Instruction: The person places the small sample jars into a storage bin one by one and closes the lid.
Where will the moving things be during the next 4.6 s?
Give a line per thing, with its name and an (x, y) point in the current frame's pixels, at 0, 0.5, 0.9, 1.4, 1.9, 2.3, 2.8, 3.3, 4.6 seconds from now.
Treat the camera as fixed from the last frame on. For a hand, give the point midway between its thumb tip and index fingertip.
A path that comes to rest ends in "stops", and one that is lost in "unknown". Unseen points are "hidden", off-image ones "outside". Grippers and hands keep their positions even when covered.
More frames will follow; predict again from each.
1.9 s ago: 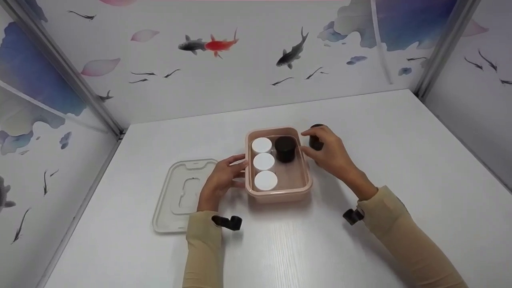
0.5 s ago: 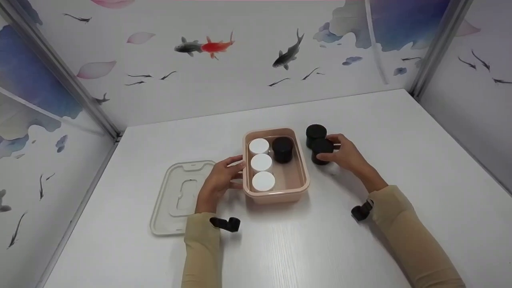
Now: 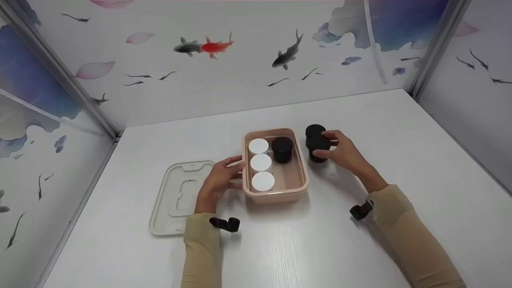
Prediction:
small black jar: (319, 149) (315, 144) (309, 144) (297, 145) (286, 151) (281, 153) (281, 159) (281, 164) (284, 164)
right hand: (322, 144) (318, 139) (311, 138) (297, 142) (286, 149) (282, 151) (281, 156) (285, 162) (314, 124)

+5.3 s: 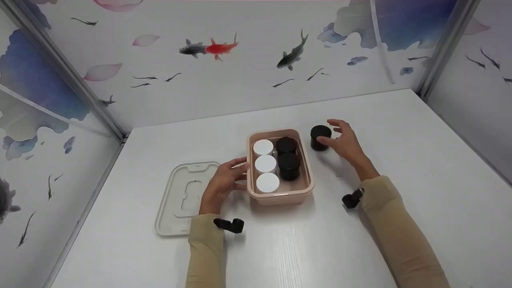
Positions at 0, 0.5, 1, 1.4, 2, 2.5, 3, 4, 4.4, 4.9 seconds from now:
small black jar: (321, 138) (321, 138) (321, 137) (321, 139) (322, 136) (315, 131) (306, 132) (298, 151) (296, 160) (292, 168)
right hand: (326, 130) (327, 132) (326, 134) (326, 135) (326, 130) (319, 126) (309, 129) (297, 150) (296, 159) (293, 168)

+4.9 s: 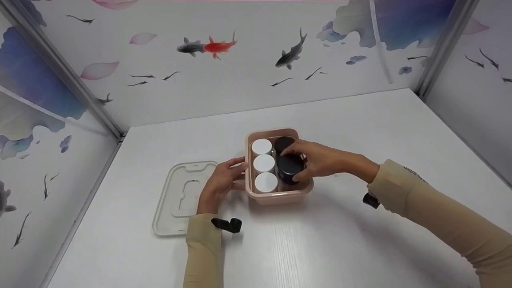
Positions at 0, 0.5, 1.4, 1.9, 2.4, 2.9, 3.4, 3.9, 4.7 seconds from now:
small black jar: (290, 168) (290, 174) (288, 178) stops
left hand: (252, 161) (252, 161) (253, 161) (253, 161) (254, 161) (235, 155) (212, 157) (173, 171) (166, 193)
right hand: (291, 168) (291, 175) (291, 180) (293, 181) (291, 178) (279, 160) (268, 158) (246, 164) (227, 190)

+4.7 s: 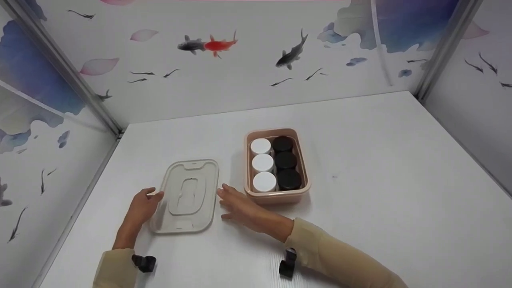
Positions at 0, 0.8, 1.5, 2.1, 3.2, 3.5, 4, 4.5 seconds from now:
white plastic bin lid: (186, 196) (187, 194) (188, 189) (198, 189) (232, 166) (246, 160) (259, 146) (267, 147)
left hand: (164, 190) (162, 191) (167, 182) (191, 179) (210, 180) (224, 173) (230, 153) (237, 149)
right hand: (225, 189) (225, 191) (202, 190) (188, 179) (248, 156) (268, 149) (292, 138) (297, 137)

